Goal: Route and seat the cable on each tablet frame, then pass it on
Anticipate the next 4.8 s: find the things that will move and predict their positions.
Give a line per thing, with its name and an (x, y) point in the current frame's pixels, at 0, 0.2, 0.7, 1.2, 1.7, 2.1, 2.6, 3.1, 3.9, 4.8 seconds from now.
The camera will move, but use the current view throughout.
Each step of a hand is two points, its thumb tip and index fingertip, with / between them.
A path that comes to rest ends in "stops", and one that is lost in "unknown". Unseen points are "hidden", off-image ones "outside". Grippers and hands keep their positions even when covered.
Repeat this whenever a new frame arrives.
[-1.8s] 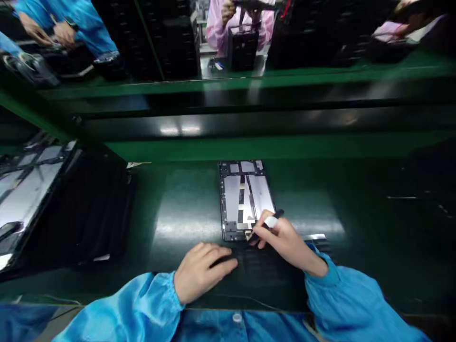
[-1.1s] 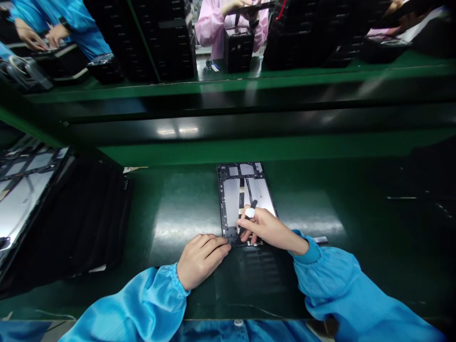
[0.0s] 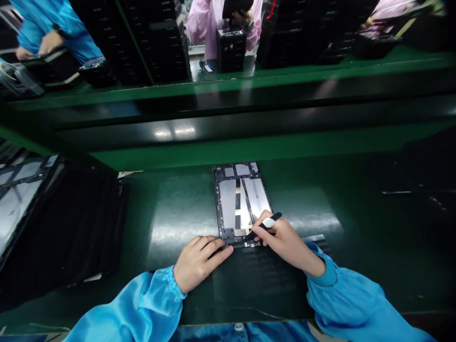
open tablet frame with cable: (240, 203) (240, 203) (240, 203) (242, 204) (227, 137) (202, 132) stops
open tablet frame with cable: (10, 207) (10, 207) (10, 207) (10, 207) (10, 207) (10, 207) outside (122, 217) (237, 199) (243, 203)
black tweezers with white band: (263, 226) (262, 226) (263, 226) (267, 225) (280, 233) (256, 243) (241, 263) (261, 243) (278, 223) (253, 248)
left hand: (220, 252)/(232, 247) (220, 253)/(232, 247) (219, 251)/(233, 244) (224, 253)/(234, 246) (232, 156)/(231, 151) (129, 260)/(127, 231) outside unknown
right hand: (251, 225)/(255, 234) (249, 226)/(253, 235) (249, 225)/(253, 234) (253, 222)/(258, 231) (265, 223)/(257, 214) (251, 238)/(238, 225) (241, 258)/(222, 249) (249, 242)/(245, 221) (267, 233)/(267, 209) (244, 243)/(234, 237)

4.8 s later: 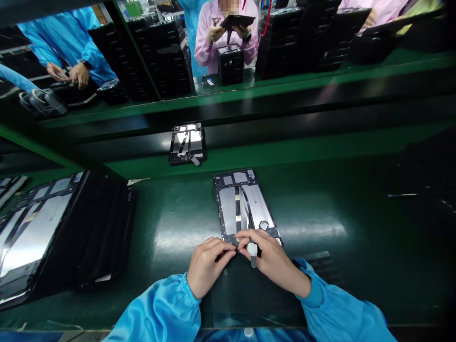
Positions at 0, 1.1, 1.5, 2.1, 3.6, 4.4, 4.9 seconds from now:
black tweezers with white band: (253, 251) (278, 257) (267, 260) (270, 261) (263, 256) (249, 223) (248, 224)
left hand: (234, 251)/(237, 249) (222, 261)/(234, 250) (223, 261)/(234, 249) (222, 261)/(233, 251) (237, 294)/(248, 285) (226, 260)/(230, 256) (225, 260)/(231, 255)
right hand: (244, 247)/(235, 241) (256, 250)/(244, 238) (252, 255)/(246, 255) (254, 256)/(247, 255) (247, 261)/(253, 266) (233, 230)/(242, 233) (234, 232)/(240, 234)

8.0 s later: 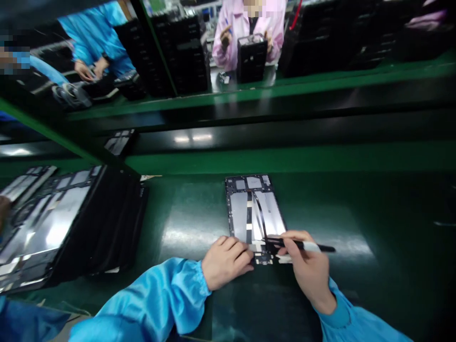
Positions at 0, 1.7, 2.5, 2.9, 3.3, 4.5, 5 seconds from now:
open tablet frame with cable: (254, 217) (217, 147) stops
open tablet frame with cable: (47, 224) (180, 241) (253, 220) (264, 224) stops
black tweezers with white band: (303, 245) (290, 238) (299, 256) (325, 263) (273, 278) (294, 290) (306, 289)
left hand: (254, 261)/(250, 249) (132, 231)/(135, 212) (225, 261)/(228, 231) (244, 273)/(241, 253) (248, 270)/(248, 271) (236, 277)/(249, 267) (232, 277)/(247, 269)
right hand: (283, 236)/(280, 239) (277, 230)/(272, 217) (286, 268)/(287, 232) (294, 261)/(294, 235) (260, 266)/(249, 254) (274, 281)/(262, 269) (286, 278)/(275, 274)

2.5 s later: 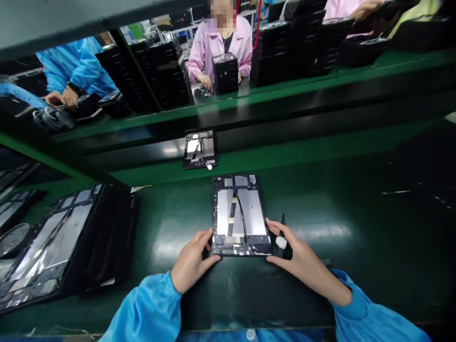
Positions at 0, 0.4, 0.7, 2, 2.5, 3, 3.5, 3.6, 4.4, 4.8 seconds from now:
open tablet frame with cable: (239, 215) (248, 216) stops
black tweezers with white band: (281, 240) (300, 241) (259, 262) (276, 267) (286, 265) (271, 269) (271, 272) (272, 271) (270, 265) (254, 229)
left hand: (218, 257)/(218, 228) (235, 263)/(231, 246) (238, 259)/(238, 261) (228, 269)/(240, 257) (224, 269)/(238, 260) (225, 270)/(237, 262) (226, 269)/(238, 261) (226, 273)/(238, 264) (236, 297)/(249, 293) (229, 268)/(236, 262)
right hand: (273, 253)/(270, 221) (276, 244)/(274, 222) (248, 254)/(236, 244) (259, 263)/(249, 255) (269, 259)/(261, 258) (255, 265)/(249, 266) (255, 268)/(249, 267) (256, 269)/(251, 267) (254, 263)/(259, 272) (238, 237)/(246, 239)

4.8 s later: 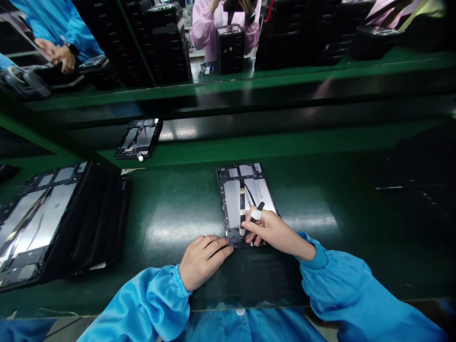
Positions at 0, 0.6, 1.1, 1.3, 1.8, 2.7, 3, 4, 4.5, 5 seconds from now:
open tablet frame with cable: (34, 222) (34, 222) (34, 222) (34, 222) (34, 222) (34, 222) (34, 222) (34, 222) (33, 230) (103, 235)
black tweezers with white band: (254, 217) (251, 217) (251, 218) (251, 218) (261, 217) (267, 224) (267, 224) (292, 225) (286, 222) (286, 219)
left hand: (226, 254)/(233, 248) (226, 252)/(234, 247) (225, 252)/(233, 247) (224, 252)/(233, 246) (223, 250)/(237, 246) (224, 252)/(238, 244) (236, 254)/(244, 241) (241, 183)/(244, 170) outside (44, 233)/(49, 214)
right hand: (238, 224)/(245, 226) (235, 226)/(243, 227) (235, 227)/(243, 228) (235, 226)/(243, 229) (246, 222)/(251, 227) (254, 225)/(258, 231) (254, 224)/(259, 232) (274, 217)/(267, 218) (268, 214)/(261, 212) (271, 210)/(264, 198)

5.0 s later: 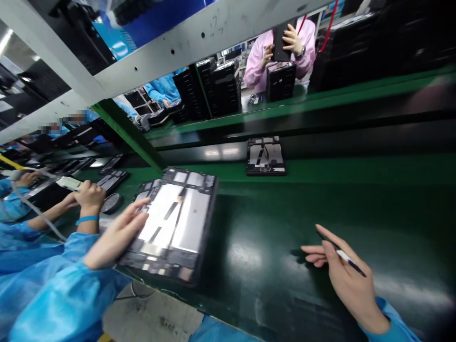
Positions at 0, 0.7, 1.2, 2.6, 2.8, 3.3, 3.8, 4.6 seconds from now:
open tablet frame with cable: (173, 223) (290, 231) (291, 227) stops
black tweezers with white band: (343, 256) (352, 274) (298, 283) (323, 294) (314, 290) (327, 296) (313, 291) (321, 289)
left hand: (152, 212)/(152, 202) (261, 236)/(262, 219) (272, 268)/(274, 269) (260, 272)/(273, 268) (259, 271)/(273, 267) (258, 273)/(270, 270) (261, 278)/(271, 274) (269, 312)/(285, 315)
right hand: (322, 240)/(314, 226) (330, 282)/(332, 243) (286, 270)/(273, 257) (299, 279)/(292, 273) (295, 277)/(290, 278) (303, 281)/(295, 277) (292, 281)/(287, 279) (296, 282)/(302, 293)

